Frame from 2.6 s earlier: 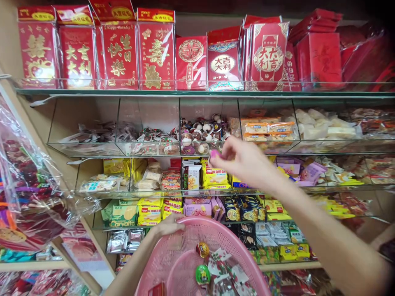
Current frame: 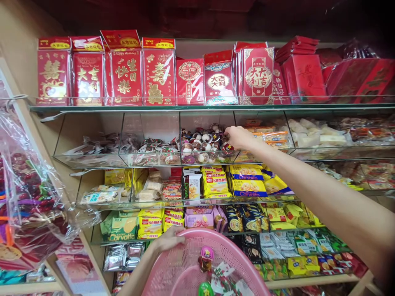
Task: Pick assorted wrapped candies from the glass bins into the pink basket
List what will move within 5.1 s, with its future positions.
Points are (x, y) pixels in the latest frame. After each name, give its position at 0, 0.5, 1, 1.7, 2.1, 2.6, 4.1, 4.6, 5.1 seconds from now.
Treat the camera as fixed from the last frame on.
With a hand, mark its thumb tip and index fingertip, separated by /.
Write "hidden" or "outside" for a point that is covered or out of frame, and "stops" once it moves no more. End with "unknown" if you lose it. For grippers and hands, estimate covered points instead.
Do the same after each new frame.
pink plastic basket: (205, 273) (205, 280) (204, 291) (200, 291) (204, 290) (200, 294) outside outside (201, 295)
pink-lidded candy cup: (226, 136) (229, 137) (201, 257) (194, 281) (197, 281) (193, 279) (185, 274) (189, 268) (187, 273)
right hand: (232, 143)/(226, 136) (233, 129)/(229, 118) (203, 243)/(192, 233) (199, 287)/(195, 274) outside/(200, 281) outside/(196, 276) outside/(194, 284) outside/(185, 272) outside/(197, 287)

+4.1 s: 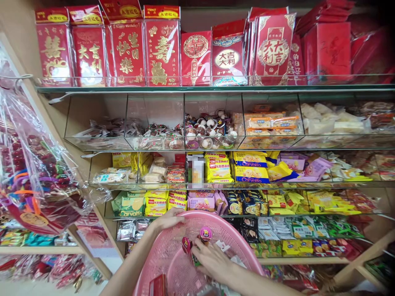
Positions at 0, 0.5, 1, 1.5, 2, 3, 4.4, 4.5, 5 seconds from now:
pink plastic basket: (199, 261) (197, 262) (200, 261) (198, 261) (201, 246) (200, 245) (202, 244) (202, 244) (201, 253)
dark-lidded chocolate candy cup: hidden hidden hidden hidden hidden (189, 130) (219, 129) (220, 130) (218, 154)
right hand: (200, 267)/(194, 253) (193, 266)/(187, 243) (203, 284)/(197, 255) (202, 271)/(194, 249) (191, 268)/(192, 247) (188, 131)/(193, 129) (216, 136)/(217, 125) (218, 140)/(218, 127) (221, 162)/(217, 144)

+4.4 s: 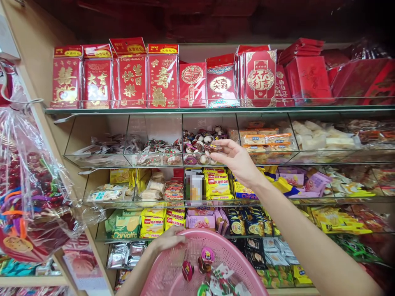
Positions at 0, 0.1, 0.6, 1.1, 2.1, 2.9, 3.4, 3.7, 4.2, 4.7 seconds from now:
pink plastic basket: (203, 274) (203, 274) (202, 286) outside (200, 295) stops
dark-lidded chocolate candy cup: (216, 148) (217, 150) (215, 173) (196, 251) (197, 260) (193, 264) (191, 270) (192, 269) (194, 262) (195, 260)
right hand: (213, 156)/(214, 144) (216, 159)/(215, 146) (219, 181)/(215, 162) (199, 263)/(192, 250) (197, 274)/(195, 258) (194, 273)/(192, 260) (194, 278)/(191, 264) (192, 281)/(192, 265) (193, 275)/(194, 256) (198, 272)/(197, 252)

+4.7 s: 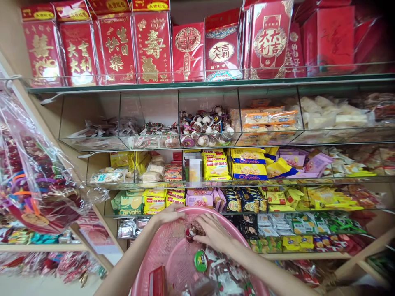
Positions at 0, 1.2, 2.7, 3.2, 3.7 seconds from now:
pink plastic basket: (199, 259) (199, 248) (198, 240) (197, 249) (198, 252)
brown and white candy cup: hidden hidden (214, 118) (215, 172) (210, 181)
right hand: (195, 241)/(194, 226) (195, 274)/(186, 232) (216, 124)/(217, 118) (221, 170)/(217, 172) (216, 180)/(213, 178)

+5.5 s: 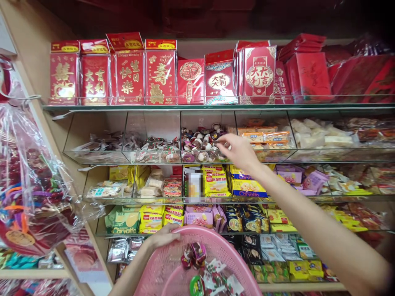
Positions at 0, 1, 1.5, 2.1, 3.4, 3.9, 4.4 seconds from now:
pink plastic basket: (197, 272) (193, 265) (197, 281) (197, 286) hidden (196, 263) (196, 266)
chocolate candy cup: hidden (213, 132) (217, 179) (201, 263) (201, 267) stops
right hand: (218, 147)/(215, 144) (211, 136)/(211, 128) (214, 187)/(212, 171) (204, 278)/(195, 251) (215, 151)/(211, 142) (218, 133)/(218, 130) (216, 131)/(218, 127)

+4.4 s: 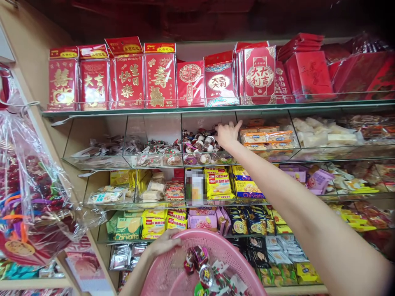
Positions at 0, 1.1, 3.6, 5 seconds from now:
pink plastic basket: (202, 273) (206, 281) (207, 286) hidden
purple-lidded candy cup: (218, 132) (210, 255) (209, 254) hidden
magenta-lidded candy cup: hidden hidden (208, 224) (207, 260)
right hand: (218, 132)/(220, 128) (211, 267)/(203, 242) (209, 232)/(199, 213) (215, 157)/(213, 148)

